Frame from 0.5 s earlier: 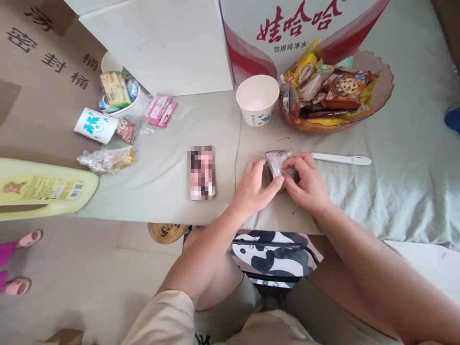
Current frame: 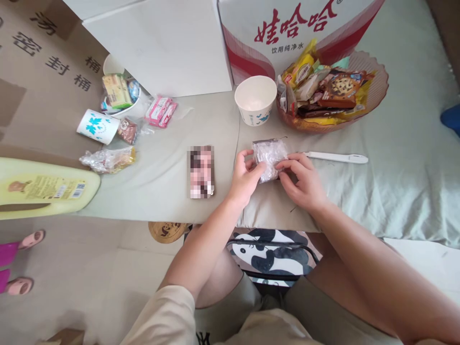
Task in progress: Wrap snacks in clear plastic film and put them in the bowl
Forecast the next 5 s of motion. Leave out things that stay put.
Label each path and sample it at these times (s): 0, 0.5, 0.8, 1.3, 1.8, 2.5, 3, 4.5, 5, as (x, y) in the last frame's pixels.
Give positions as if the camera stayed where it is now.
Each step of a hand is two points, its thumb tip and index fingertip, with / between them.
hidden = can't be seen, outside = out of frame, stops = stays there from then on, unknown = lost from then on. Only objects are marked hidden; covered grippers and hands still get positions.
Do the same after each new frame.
brown snack packet: (270, 159) (264, 157) (260, 157) (262, 148) (231, 141) (273, 172) (281, 174) (287, 178) (337, 155)
clear plastic film: (271, 158) (266, 156) (263, 157) (266, 148) (233, 139) (272, 170) (282, 170) (273, 194) (274, 183)
white utility knife: (335, 157) (327, 155) (332, 155) (278, 163) (296, 163) (326, 161) stops
left hand: (269, 162)/(254, 154) (266, 164)/(249, 148) (264, 166)/(244, 145) (272, 157)/(252, 144) (238, 145)/(220, 131) (260, 155)/(255, 150) (234, 158)/(236, 146) (275, 177)/(272, 180) (254, 157)/(255, 163)
right hand: (282, 173)/(275, 170) (328, 161)/(320, 154) (337, 163)/(335, 161) (282, 173)/(280, 180) (301, 172)/(299, 176) (292, 179)/(291, 161) (341, 166)/(331, 166) (293, 186)/(286, 167) (324, 161)/(322, 158)

